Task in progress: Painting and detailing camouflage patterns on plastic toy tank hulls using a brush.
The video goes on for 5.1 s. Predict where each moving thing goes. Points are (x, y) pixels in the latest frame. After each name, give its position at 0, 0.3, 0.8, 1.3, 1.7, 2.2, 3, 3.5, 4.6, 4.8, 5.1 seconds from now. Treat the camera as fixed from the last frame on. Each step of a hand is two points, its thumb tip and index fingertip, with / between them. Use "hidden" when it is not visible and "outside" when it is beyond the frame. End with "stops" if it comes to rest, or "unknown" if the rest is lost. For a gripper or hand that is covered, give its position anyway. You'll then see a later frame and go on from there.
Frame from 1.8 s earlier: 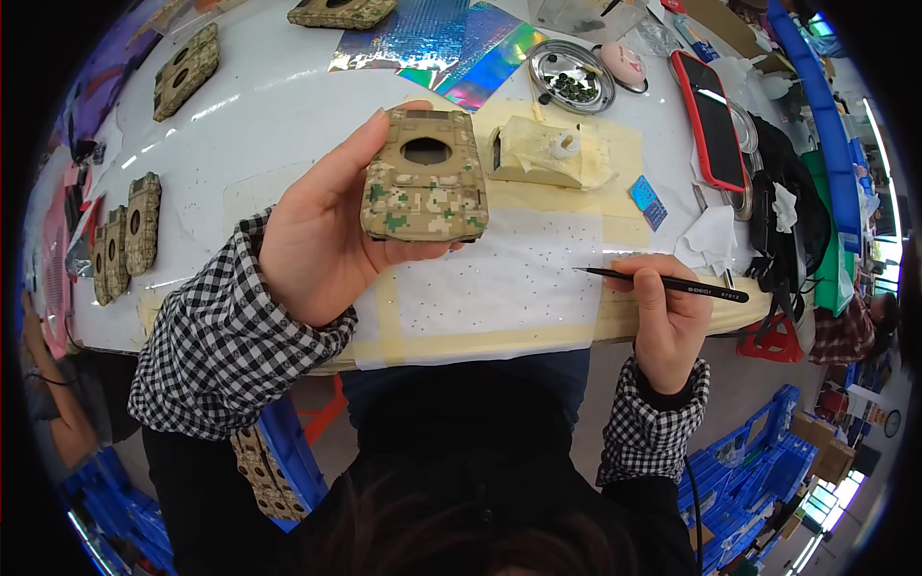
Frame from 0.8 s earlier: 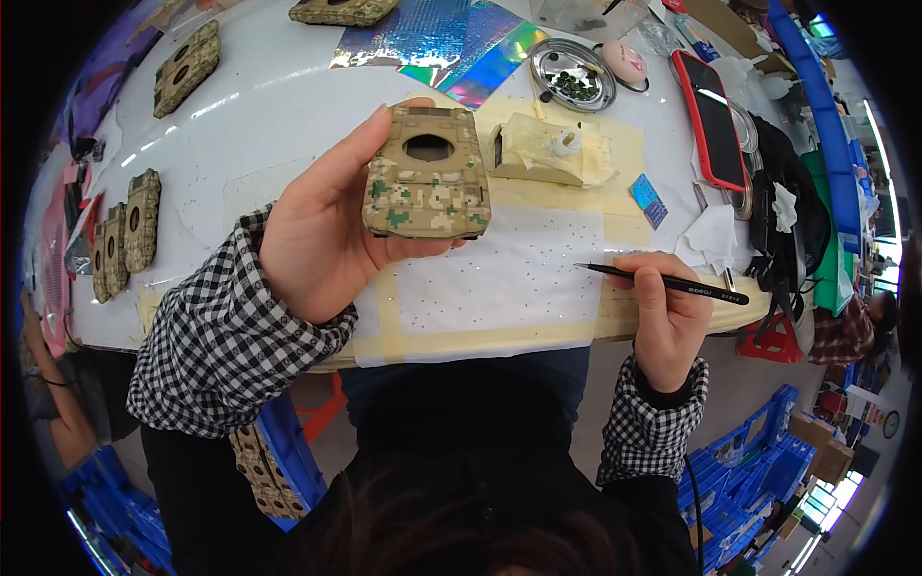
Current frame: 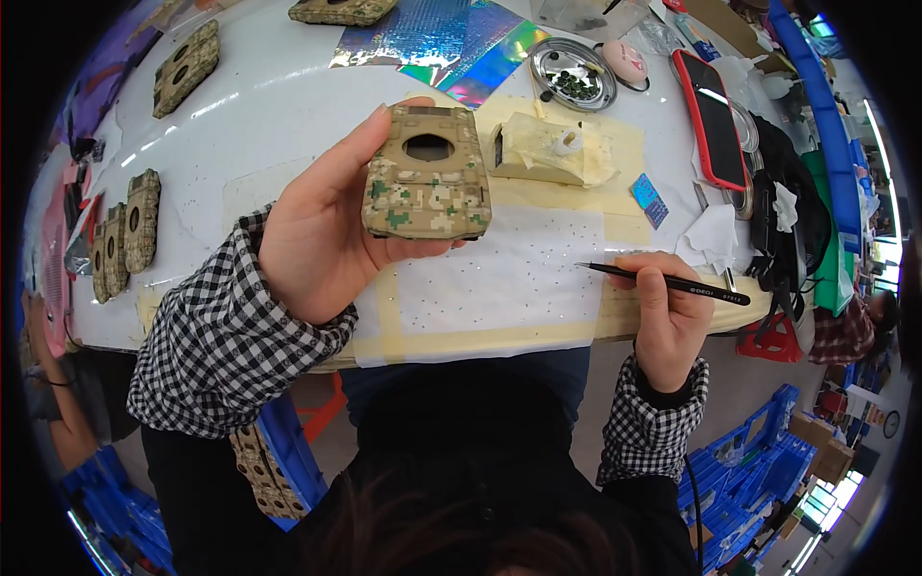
camouflage toy tank hull: (427, 173) (427, 173) (431, 173) (435, 172) (446, 175) stops
black tweezers: (667, 281) (667, 281) (669, 285) (691, 270) (646, 201) (640, 201) (642, 199) (637, 202) stops
right hand: (641, 268)/(624, 263) (640, 269)/(624, 263) (647, 273)/(629, 267) (679, 271)/(636, 238) (596, 190)/(557, 171) (587, 194)/(548, 173) (598, 191)/(553, 170) (596, 192)/(550, 173) (602, 203)/(555, 175) unknown

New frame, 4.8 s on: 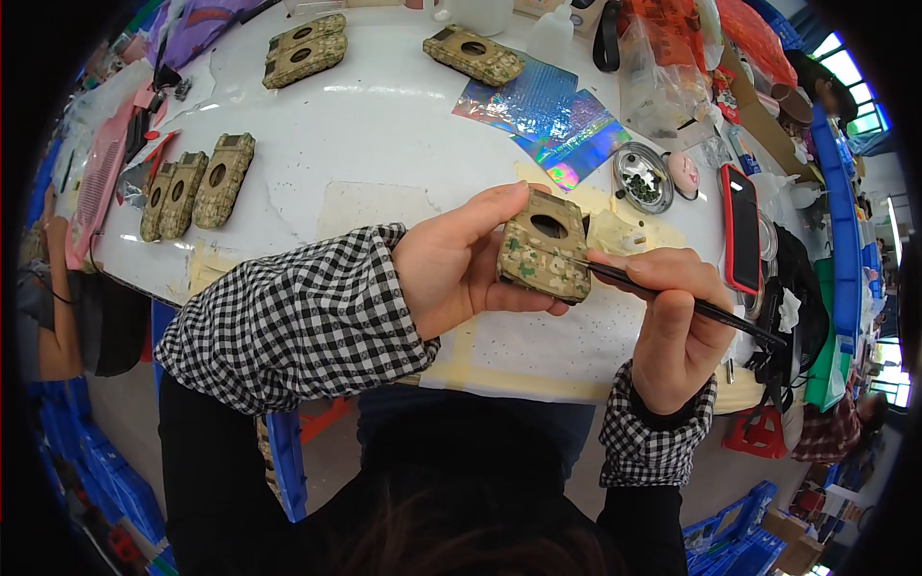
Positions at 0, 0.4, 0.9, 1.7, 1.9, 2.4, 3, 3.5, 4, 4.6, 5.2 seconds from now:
camouflage toy tank hull: (545, 244) (545, 244) (545, 245) (546, 245) (545, 244) (535, 237) (522, 223) (532, 236) (533, 239) (535, 240) (527, 226)
black tweezers: (684, 301) (683, 301) (681, 302) (690, 299) (701, 300) (734, 315) (671, 284) (700, 311) (674, 296) (682, 297) (695, 289)
thin wooden applicator stick: (640, 230) (640, 230) (640, 230) (640, 230) (640, 230) (640, 230) (636, 236) (633, 264) (602, 258) (608, 258) (659, 231)

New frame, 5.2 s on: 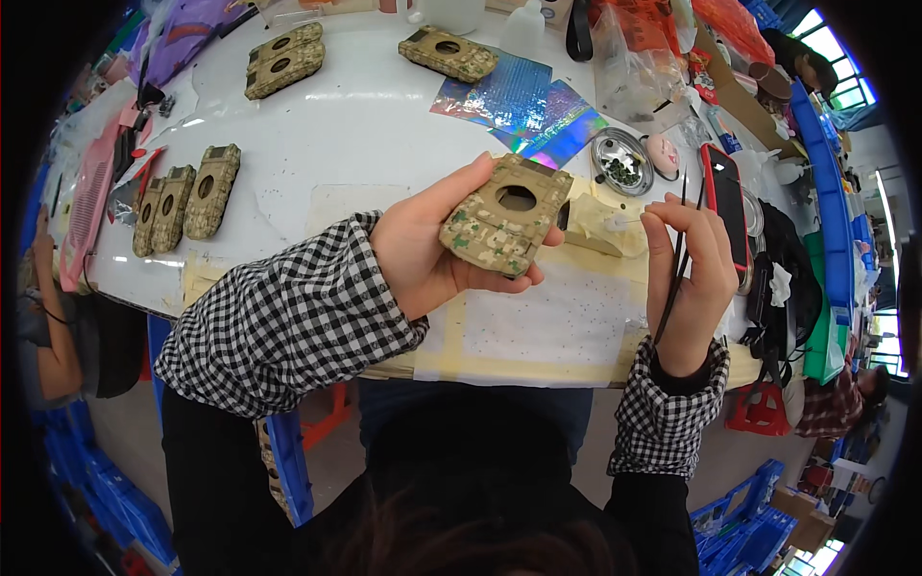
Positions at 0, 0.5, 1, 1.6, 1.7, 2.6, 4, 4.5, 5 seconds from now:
camouflage toy tank hull: (507, 216) (498, 189) (497, 188) (500, 188) (502, 189) hidden (501, 187) (495, 175) (516, 224)
black tweezers: (678, 266) (636, 343) (581, 288) (573, 276) (574, 275) (572, 272) (572, 271) (638, 280) (660, 247)
left hand: (480, 153)/(542, 185) (463, 135)/(530, 163) (459, 128)/(529, 167) stops
right hand: (649, 218)/(664, 212) (604, 367)/(634, 270) (533, 293)/(526, 277) (523, 280)/(527, 277) (523, 280)/(527, 277) (525, 276)/(527, 277) (529, 271)/(527, 273) (618, 270)/(602, 266) (631, 245)/(610, 229)

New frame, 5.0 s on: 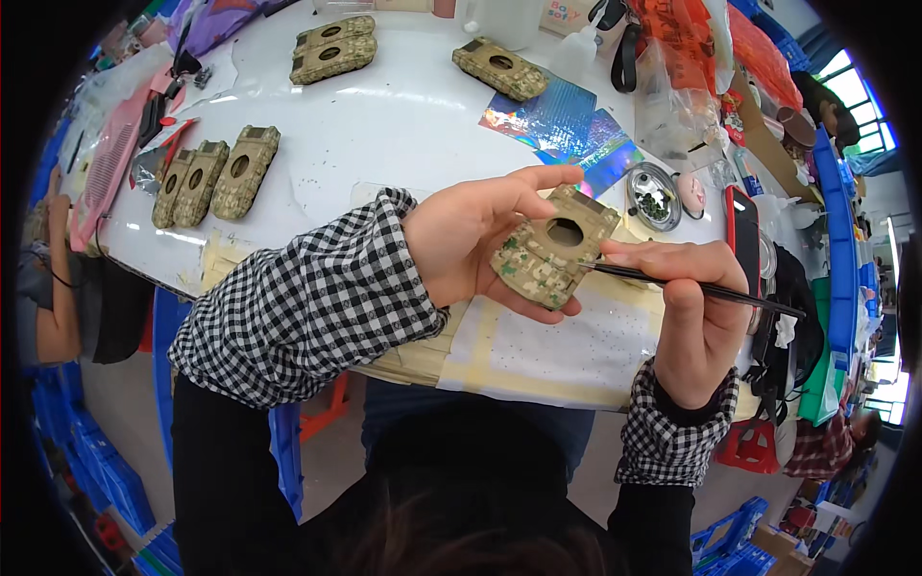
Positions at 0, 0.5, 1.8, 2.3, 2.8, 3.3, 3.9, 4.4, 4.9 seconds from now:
camouflage toy tank hull: (556, 246) (553, 250) (554, 251) (555, 251) (555, 251) (555, 251) (554, 251) (564, 243) (563, 229)
black tweezers: (694, 287) (685, 290) (675, 293) (675, 292) (675, 293) (673, 292) (679, 290) (703, 286) (701, 304)
left hand: (552, 205)/(575, 185) (537, 263)/(574, 193) (541, 274)/(573, 192) (539, 278)/(572, 192) (539, 273)/(571, 192) (539, 273)/(574, 192) (540, 263)/(575, 190) (549, 188)/(582, 181) (545, 170)/(576, 172)
right hand: (670, 283)/(650, 265) (643, 287)/(626, 273) (630, 291)/(618, 274) (631, 291)/(619, 269) (631, 293)/(619, 267) (627, 293)/(618, 268) (648, 286)/(630, 265) (688, 279)/(663, 258) (669, 289)/(654, 259)

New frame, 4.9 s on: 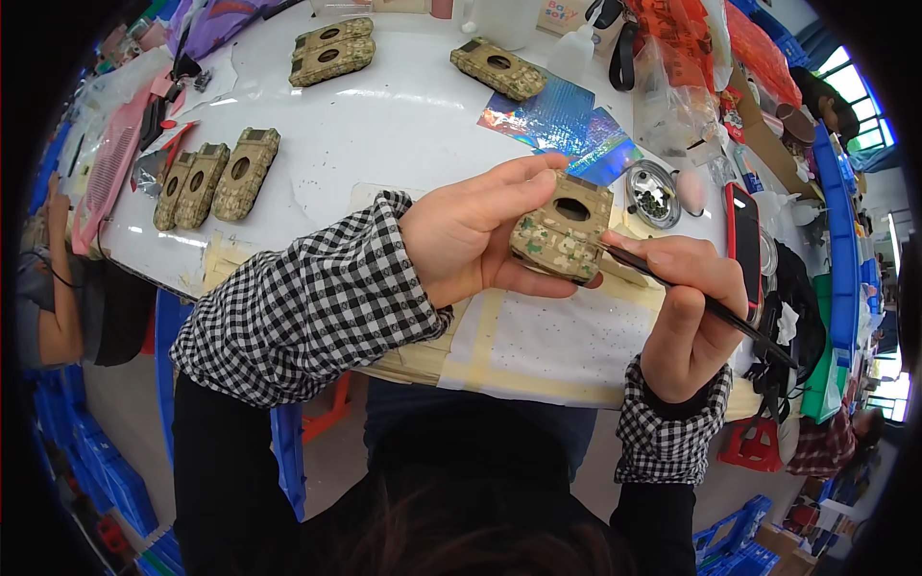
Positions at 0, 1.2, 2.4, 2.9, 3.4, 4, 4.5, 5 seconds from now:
camouflage toy tank hull: (563, 228) hidden hidden hidden hidden (558, 217) (554, 207) (416, 155)
black tweezers: (700, 301) (696, 297) (696, 297) (697, 297) (700, 293) (710, 285) (716, 277) (712, 317)
right hand: (668, 286)/(653, 257) (660, 281)/(648, 255) (662, 281)/(648, 255) (665, 281)/(648, 256) (677, 280)/(654, 259) (697, 276)/(675, 243) (707, 273)/(686, 234) (681, 311)/(680, 258)

